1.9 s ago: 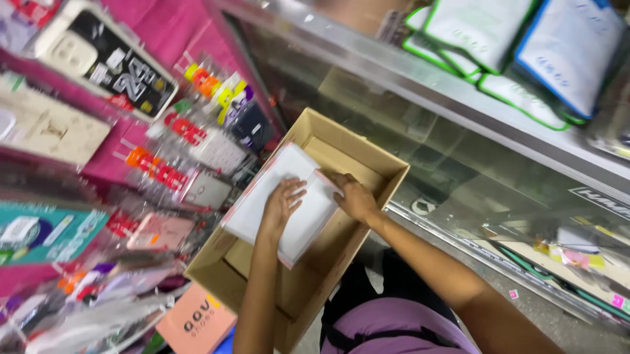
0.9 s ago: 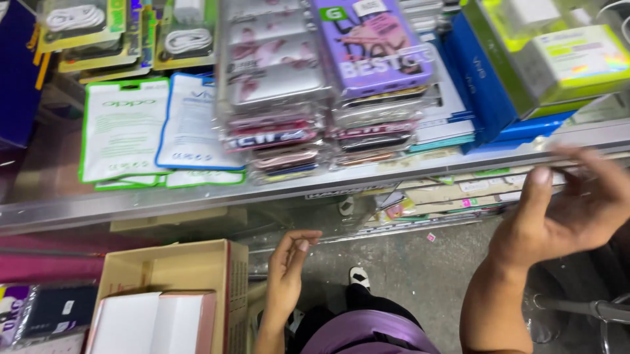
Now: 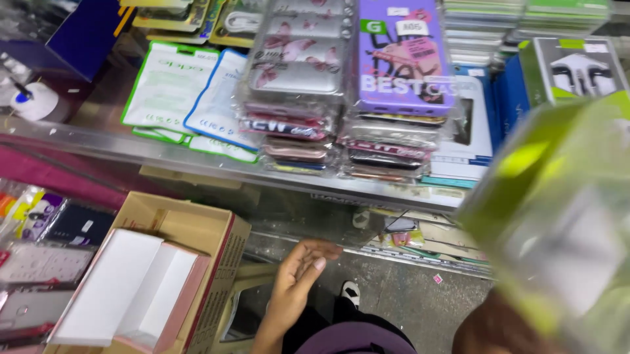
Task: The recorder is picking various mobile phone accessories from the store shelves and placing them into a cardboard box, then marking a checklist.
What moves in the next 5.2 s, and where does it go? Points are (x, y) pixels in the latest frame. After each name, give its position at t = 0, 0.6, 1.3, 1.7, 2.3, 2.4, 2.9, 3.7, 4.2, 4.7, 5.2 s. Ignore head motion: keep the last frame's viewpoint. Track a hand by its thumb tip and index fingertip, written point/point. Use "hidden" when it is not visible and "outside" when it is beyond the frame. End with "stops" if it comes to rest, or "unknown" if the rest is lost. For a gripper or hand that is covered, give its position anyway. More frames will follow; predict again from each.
clear lime-green charger pack: (556, 221) (139, 300) (160, 261) (165, 261) (123, 332) (122, 338) (115, 346) (114, 348) (104, 346) (112, 319) (115, 321)
left hand: (322, 257)/(331, 246) (136, 329)/(64, 295) (180, 268)/(142, 246) (185, 269)/(144, 246) (153, 332)/(102, 322) (154, 337)/(103, 329) (141, 346)/(96, 336) outside/(95, 341) outside/(47, 347) (96, 351)/(73, 317) (84, 335)/(74, 325)
right hand: (600, 339)/outside (218, 291)/(204, 253) (181, 272)/(171, 254) (187, 270)/(177, 255) (150, 335)/(136, 322) (149, 341)/(135, 329) (149, 353)/(130, 342) (173, 339)/(161, 327) (148, 316)/(139, 287) (164, 302)/(145, 292) (165, 301)/(157, 278)

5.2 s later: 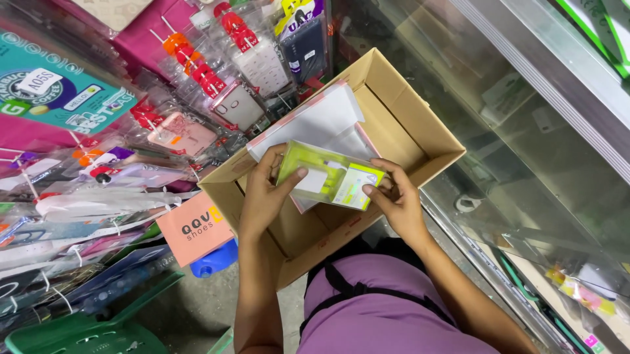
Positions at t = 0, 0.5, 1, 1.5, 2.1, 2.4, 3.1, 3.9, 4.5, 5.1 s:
clear lime-green charger pack: (330, 177) (317, 165) (306, 182) (306, 228) (333, 229) (324, 230) (246, 202) (273, 172) (253, 172) (345, 147)
black and clear pen: hidden hidden hidden hidden (338, 22) (350, 115) (301, 189) (293, 182) (288, 178) hidden
left hand: (305, 169)/(298, 150) (303, 168)/(293, 140) (295, 178)/(288, 151) (292, 225)/(278, 202) (322, 227)/(309, 211) (313, 231)/(299, 215) (210, 201)/(216, 193) (53, 220)/(30, 225) (146, 243)/(103, 237) (269, 191)/(214, 154)
right hand: (366, 190)/(372, 162) (354, 190)/(357, 178) (404, 8)/(399, 4) unknown

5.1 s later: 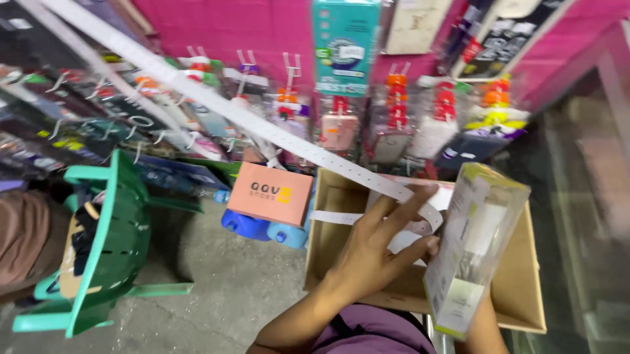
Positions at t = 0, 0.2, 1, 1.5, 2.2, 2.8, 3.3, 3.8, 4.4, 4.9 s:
clear lime-green charger pack: (474, 251) (470, 253) (455, 223) (453, 228) (449, 236) (458, 226) (442, 237) (452, 249) (435, 252) (448, 255)
black and clear pen: hidden hidden (482, 267) (482, 273) (485, 278) (479, 270) (535, 263) (533, 269) (568, 274) (618, 328)
long white label strip: (285, 140) (321, 137) (433, 175) (433, 185) (385, 188) (409, 191) (395, 190) (372, 189) (385, 191) (356, 189)
left hand: (429, 241)/(432, 189) (432, 246)/(441, 205) (398, 235)/(402, 219) (402, 244)/(398, 233) (422, 269)/(432, 252) (420, 264)/(432, 249) (406, 268)/(414, 251) (407, 280)/(413, 261) (417, 276)/(420, 262) (434, 286)/(437, 276)
right hand: (451, 215)/(424, 199) (468, 231)/(440, 209) (469, 238)/(472, 226) (466, 244)/(471, 226) (468, 250)/(470, 231) (439, 251)/(446, 239) (491, 239)/(503, 232) (490, 230)/(535, 195) (595, 229)/(563, 241) (626, 287)/(615, 295)

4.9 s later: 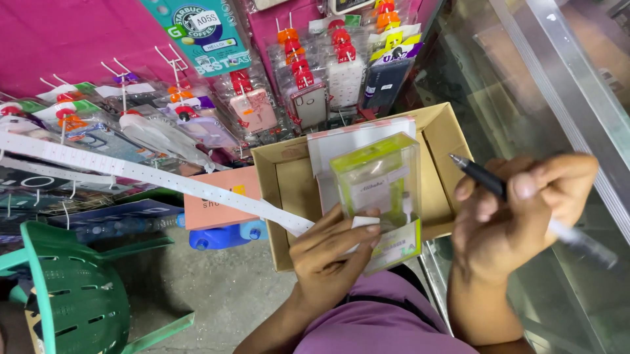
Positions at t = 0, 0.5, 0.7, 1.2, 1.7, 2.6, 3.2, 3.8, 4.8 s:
clear lime-green charger pack: (379, 202) (396, 206) (396, 205) (393, 206) (393, 204) (377, 201) (347, 184) (330, 195) (330, 189)
black and clear pen: (532, 209) (531, 244) (526, 244) (522, 241) (526, 238) (520, 214) (369, 193) (345, 209) (387, 235)
long white label strip: (197, 189) (199, 198) (201, 203) (201, 203) (204, 201) (205, 202) (185, 216) (145, 198) (202, 187)
left hand: (378, 236)/(374, 227) (392, 254)/(399, 246) (391, 253)/(399, 245) (386, 252)/(397, 244) (388, 250)/(397, 239) (376, 232)/(378, 222) (351, 232)/(352, 212) (313, 231)/(301, 198) (345, 210)/(347, 200)
right hand: (527, 170)/(523, 180) (475, 174)/(485, 208) (472, 176)/(478, 209) (463, 173)/(464, 207) (463, 168)/(462, 203) (500, 143)/(492, 146) (337, 189)/(362, 161) (334, 216)/(320, 173) (355, 223)/(359, 200)

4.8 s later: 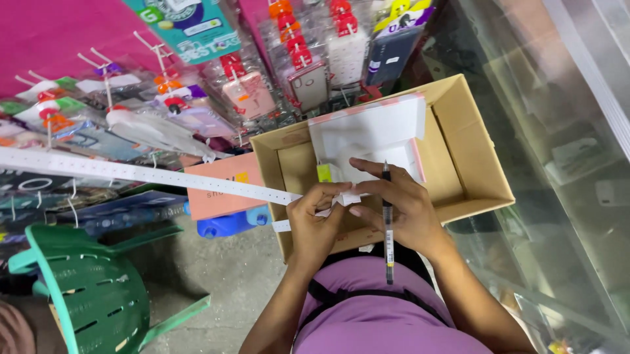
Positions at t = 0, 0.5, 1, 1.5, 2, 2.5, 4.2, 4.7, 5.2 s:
black and clear pen: (388, 224) (444, 238) outside outside outside outside hidden hidden hidden
long white label strip: (192, 181) (249, 196) (381, 236) (575, 314) (599, 353) (430, 319) (69, 218) (124, 169) (63, 42)
left hand: (344, 197)/(346, 186) (389, 209)/(396, 188) (449, 229)/(444, 218) (530, 292)/(524, 287) (551, 324)/(545, 319) (520, 293)/(516, 288) outside outside (153, 22)/outside
right hand: (353, 212)/(357, 188) (413, 200)/(415, 191) (609, 301)/(611, 292) outside outside outside unknown

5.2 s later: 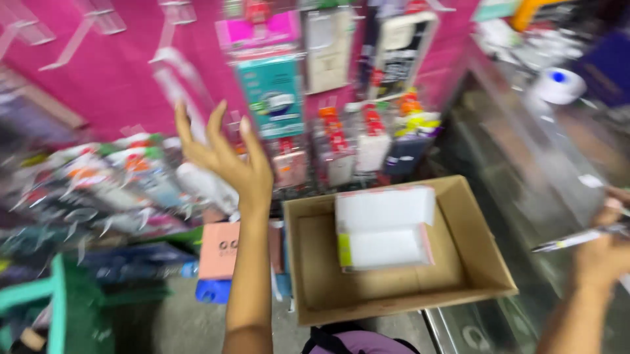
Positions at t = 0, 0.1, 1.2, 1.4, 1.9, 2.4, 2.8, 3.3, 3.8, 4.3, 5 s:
black and clear pen: hidden (611, 277) hidden hidden outside (573, 241) (572, 102) hidden hidden hidden hidden
green and white earphone box: hidden hidden hidden hidden (533, 295) (377, 236) (353, 225) (330, 217) (366, 224) (353, 239) (351, 238)
left hand: (246, 119)/(223, 105) (312, 143)/(296, 128) outside outside (453, 287)/(455, 240) (376, 247)/(326, 194) (353, 237)/(309, 185) (338, 236)/(302, 184) (368, 249)/(355, 197) (355, 259)/(350, 218) (352, 263)/(350, 216)

